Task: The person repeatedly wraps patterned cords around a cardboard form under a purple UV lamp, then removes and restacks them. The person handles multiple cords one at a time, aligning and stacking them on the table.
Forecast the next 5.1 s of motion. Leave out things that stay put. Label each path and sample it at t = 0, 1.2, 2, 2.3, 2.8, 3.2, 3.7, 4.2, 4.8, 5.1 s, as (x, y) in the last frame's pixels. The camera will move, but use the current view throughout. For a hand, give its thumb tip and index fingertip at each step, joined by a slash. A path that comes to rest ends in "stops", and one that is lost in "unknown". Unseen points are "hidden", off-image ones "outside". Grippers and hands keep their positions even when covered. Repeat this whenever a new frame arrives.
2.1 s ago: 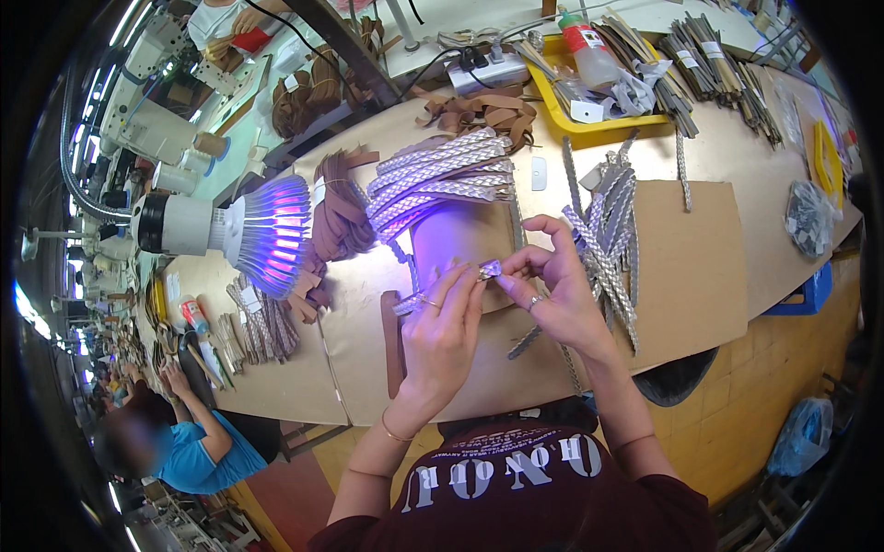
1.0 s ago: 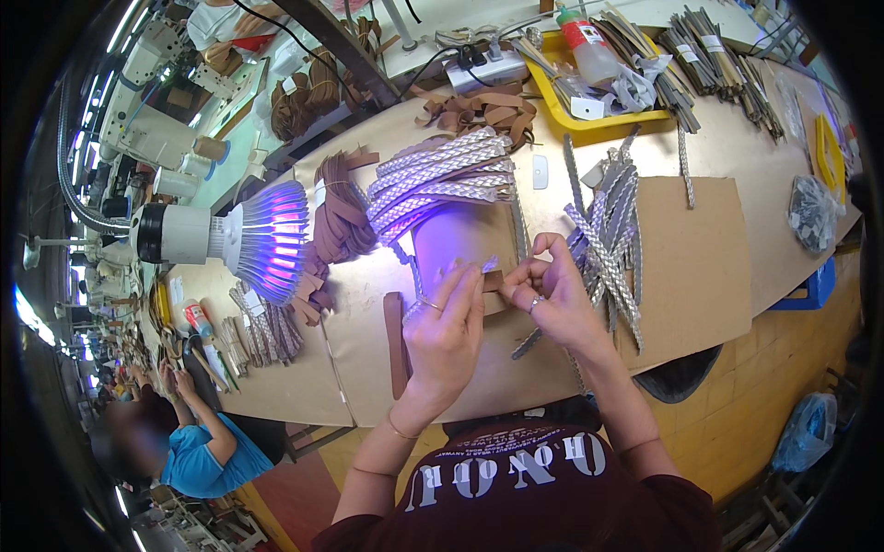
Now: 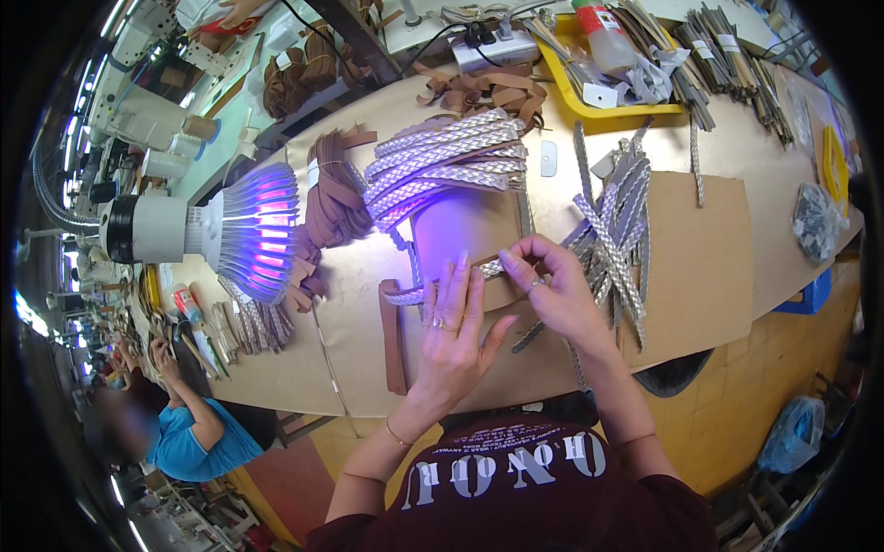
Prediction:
silver patterned braided cord: (445, 284) (445, 282) (492, 163) hidden hidden hidden hidden hidden hidden hidden
left hand: (507, 320)/(474, 270) (507, 306)/(486, 263) (470, 190)/(431, 137) (437, 194)/(413, 167) (398, 293)/(395, 274) (403, 293)/(403, 281) (397, 298)/(393, 291) (400, 298)/(399, 278) (379, 348)/(374, 336) (382, 331)/(370, 311)
right hand: (501, 260)/(504, 263) (503, 253)/(507, 261) (534, 137)/(548, 141) (579, 118)/(590, 109) (547, 268)/(552, 268) (462, 353)/(472, 347) (437, 364)/(440, 348) (405, 338)/(418, 274) (388, 338)/(401, 275) (402, 295)/(407, 272)

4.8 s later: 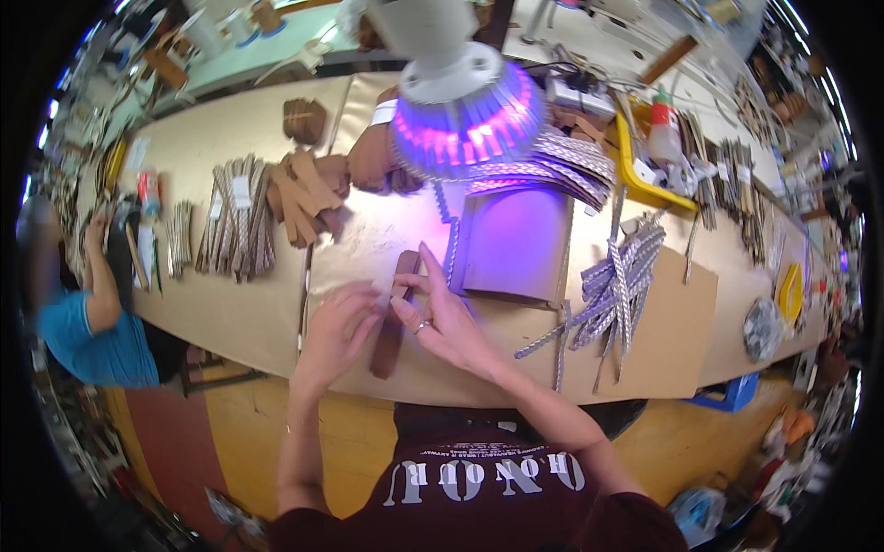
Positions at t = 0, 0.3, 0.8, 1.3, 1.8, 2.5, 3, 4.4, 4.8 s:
brown backing strip: (395, 315) (394, 315) (392, 314) (354, 371) (499, 345) (499, 251) (471, 246) (510, 243) (510, 243)
silver patterned braided cord: hidden hidden hidden hidden hidden hidden (629, 295) (526, 238) (523, 239)
left hand: (375, 314)/(376, 299) (384, 298)/(382, 272) (393, 299)/(396, 284) (337, 369)/(332, 365) (464, 306)/(464, 300) (446, 224)/(452, 232) (426, 220)/(438, 232) (433, 208)/(433, 186) (423, 224)/(424, 198)
right hand: (398, 305)/(427, 247) (430, 265)/(424, 249) (442, 261)/(425, 252) (404, 283)/(398, 263) (551, 353)/(481, 338) (564, 264)/(564, 275) (628, 300)/(633, 298) (625, 262)/(578, 246) (606, 262)/(585, 242)

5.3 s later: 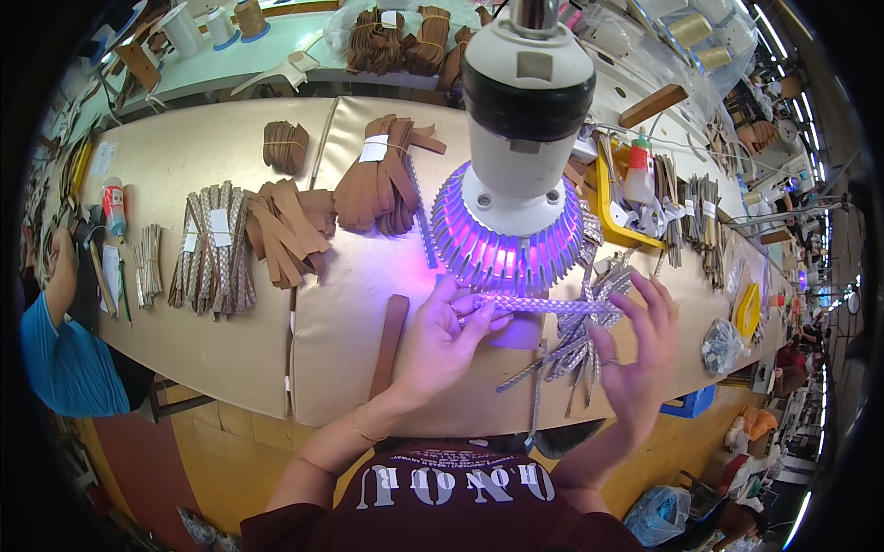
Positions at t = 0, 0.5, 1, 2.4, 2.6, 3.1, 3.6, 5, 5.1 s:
silver patterned braided cord: (539, 305) (473, 262) (512, 327) (501, 289) (499, 292) (500, 288) (500, 286) (513, 287) (516, 287)
left hand: (489, 305)/(487, 275) (399, 260)/(403, 229) (469, 405)/(483, 375) (473, 294)/(465, 261) (469, 295)/(462, 260) (463, 294)/(459, 260) (465, 283)/(460, 259) (486, 317)/(492, 294) (485, 319)/(493, 295)
right hand: (593, 328)/(610, 300) (542, 288)/(567, 251) (519, 296)/(548, 265) (516, 293)/(522, 287) (515, 294)/(521, 288) (515, 291)/(523, 288) (509, 283)/(516, 279) (542, 295)/(565, 290) (548, 297)/(571, 293)

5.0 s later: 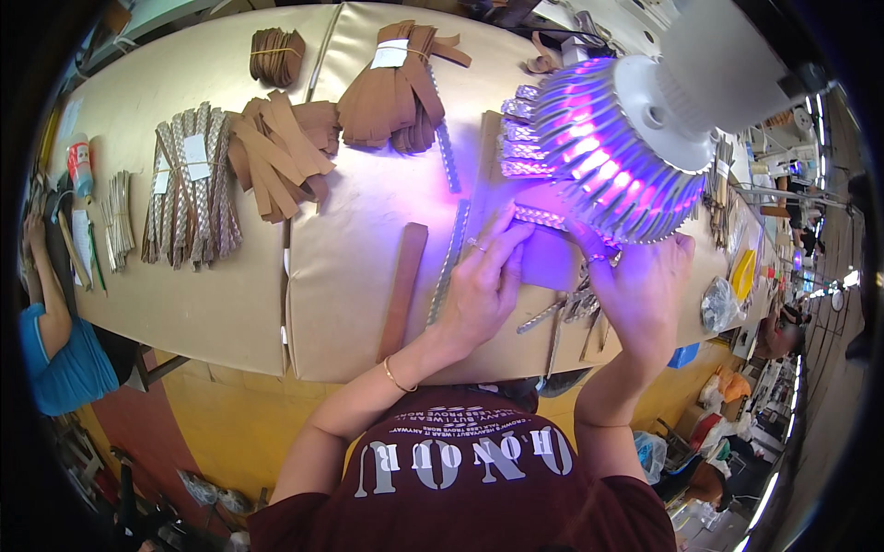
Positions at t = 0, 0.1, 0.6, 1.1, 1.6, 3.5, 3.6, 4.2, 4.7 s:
silver patterned braided cord: (551, 221) (554, 221) (557, 228) (554, 230) (537, 232) (537, 241) (536, 241) (528, 237) (518, 238)
left hand: (515, 253)/(524, 227) (513, 255)/(525, 228) (513, 249)/(524, 230) (511, 250)/(521, 231) (518, 272)/(535, 244) (524, 288)/(538, 249) (523, 288)/(537, 249) (535, 301)/(539, 242) (527, 299)/(538, 237)
right hand: (586, 233)/(610, 231) (593, 237)/(619, 235) (585, 242)/(617, 252) (587, 232)/(598, 241) (569, 228)/(576, 236) (572, 252)/(583, 240) (571, 252)/(581, 240) (562, 245)/(559, 255) (547, 241)/(545, 263)

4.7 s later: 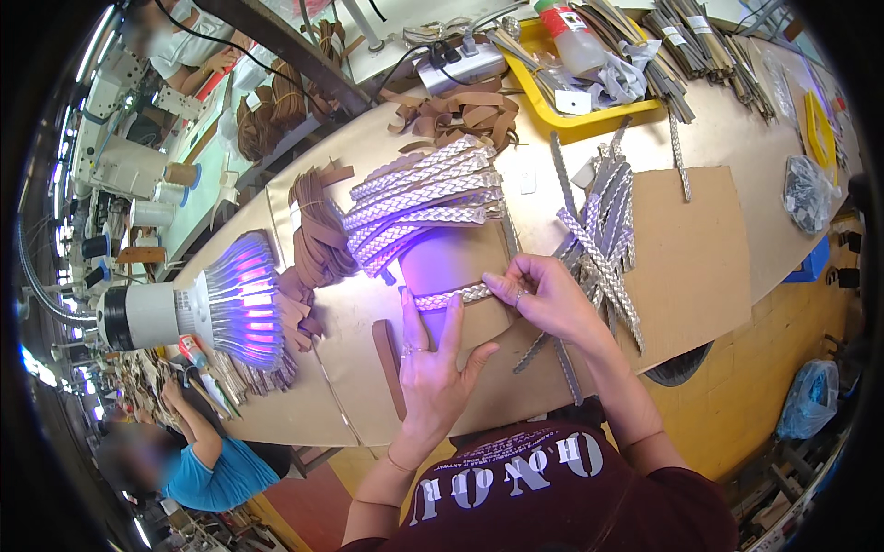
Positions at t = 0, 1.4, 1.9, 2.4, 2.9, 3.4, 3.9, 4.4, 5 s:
silver patterned braided cord: (447, 298) (445, 295) (444, 292) (452, 279) (452, 267) (459, 268) (460, 250) (472, 260) (470, 269)
glue bottle with red label and green cap: (572, 39) (572, 39) (572, 39) (575, 33) (602, 12) (482, 15) (238, 138) (230, 97) (219, 88)
left hand: (492, 345)/(451, 294) (509, 341)/(483, 302) (515, 333)/(490, 297) (510, 313)/(501, 283) (515, 303)/(509, 272) (529, 305)/(519, 274) (544, 283)/(531, 248) (543, 296)/(533, 260) (540, 313)/(531, 274)
right hand: (487, 282)/(510, 297) (493, 281)/(503, 293) (495, 283)/(516, 287) (570, 62)/(595, 22) (616, 26)/(610, 26) (533, 78)/(482, 16) (261, 155)/(259, 127) (240, 118)/(249, 94) (218, 113)/(237, 92)

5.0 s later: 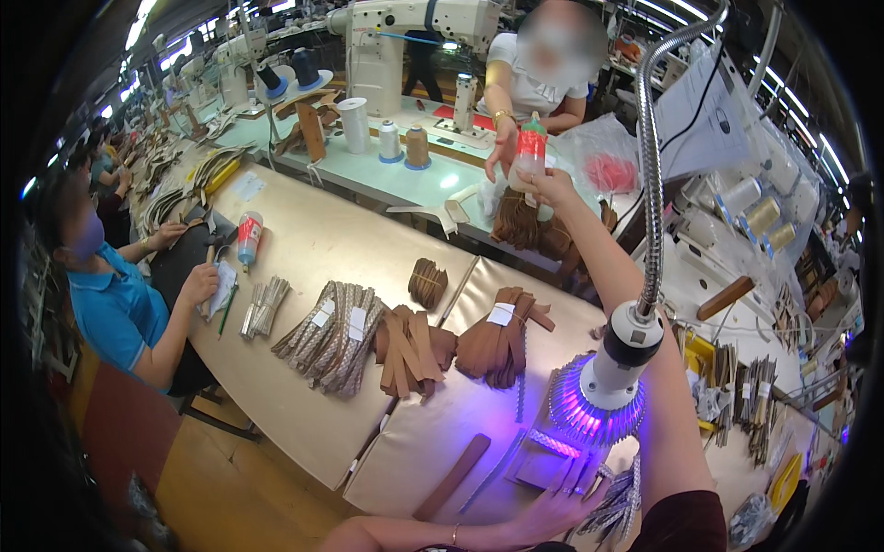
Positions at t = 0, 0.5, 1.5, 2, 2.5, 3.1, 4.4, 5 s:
left hand: (583, 503)/(601, 477) (581, 505)/(599, 474) (552, 506)/(570, 471) (553, 502)/(568, 473) (552, 501)/(565, 475) (556, 495)/(565, 474) (575, 516)/(589, 483) (578, 508)/(579, 441)
right hand: (514, 171)/(527, 172) (519, 192)/(522, 189) (582, 469)/(576, 471) (586, 466)/(573, 472) (584, 469)/(570, 475) (591, 471)/(583, 479) (599, 475)/(591, 475) (593, 468)/(590, 475)

